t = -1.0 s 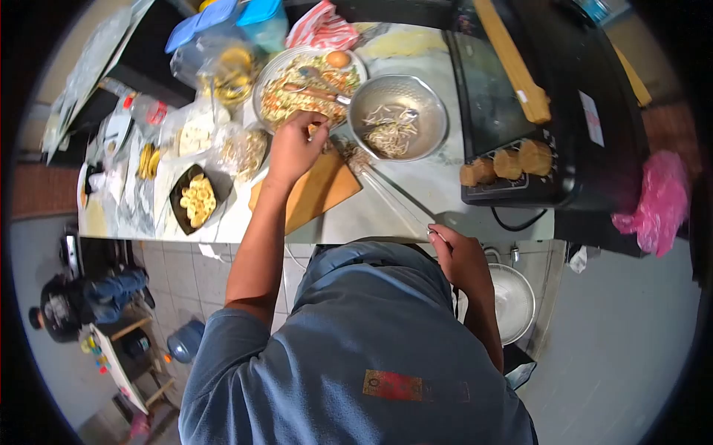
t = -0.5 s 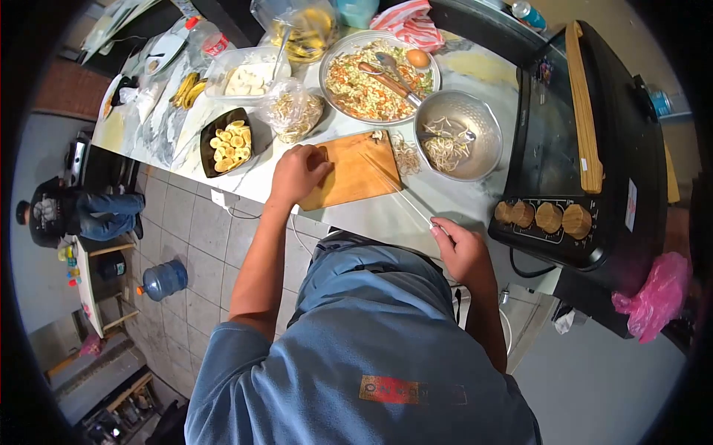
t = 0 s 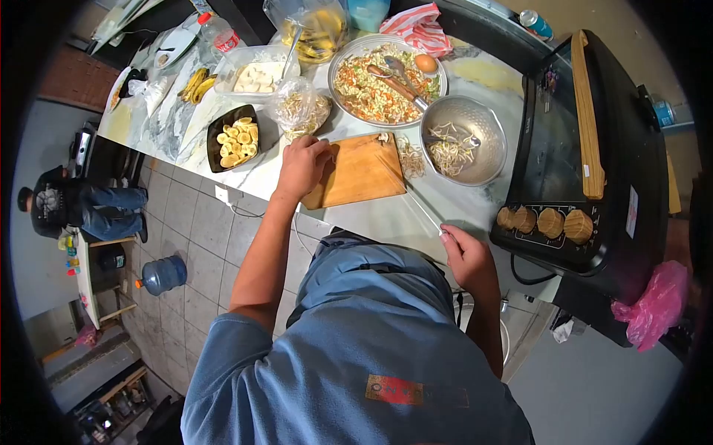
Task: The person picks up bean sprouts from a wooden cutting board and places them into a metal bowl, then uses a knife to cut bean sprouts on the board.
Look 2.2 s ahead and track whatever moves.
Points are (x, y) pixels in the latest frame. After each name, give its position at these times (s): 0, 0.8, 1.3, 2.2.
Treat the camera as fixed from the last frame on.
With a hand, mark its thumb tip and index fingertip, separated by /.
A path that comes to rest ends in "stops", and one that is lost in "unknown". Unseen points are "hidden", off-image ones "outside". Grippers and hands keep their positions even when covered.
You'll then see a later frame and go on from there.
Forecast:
long kitchen knife: (420, 206) (380, 200) (372, 198) (433, 219)
bean sprout: (329, 154) (334, 163) (335, 158) (369, 143)
left hand: (327, 155)/(328, 148) (333, 165)/(328, 160) (334, 165)/(329, 162) (365, 148)/(364, 145)
right hand: (444, 238)/(445, 231) (403, 231)/(405, 226) (394, 230)/(398, 227) (444, 253)/(447, 250)

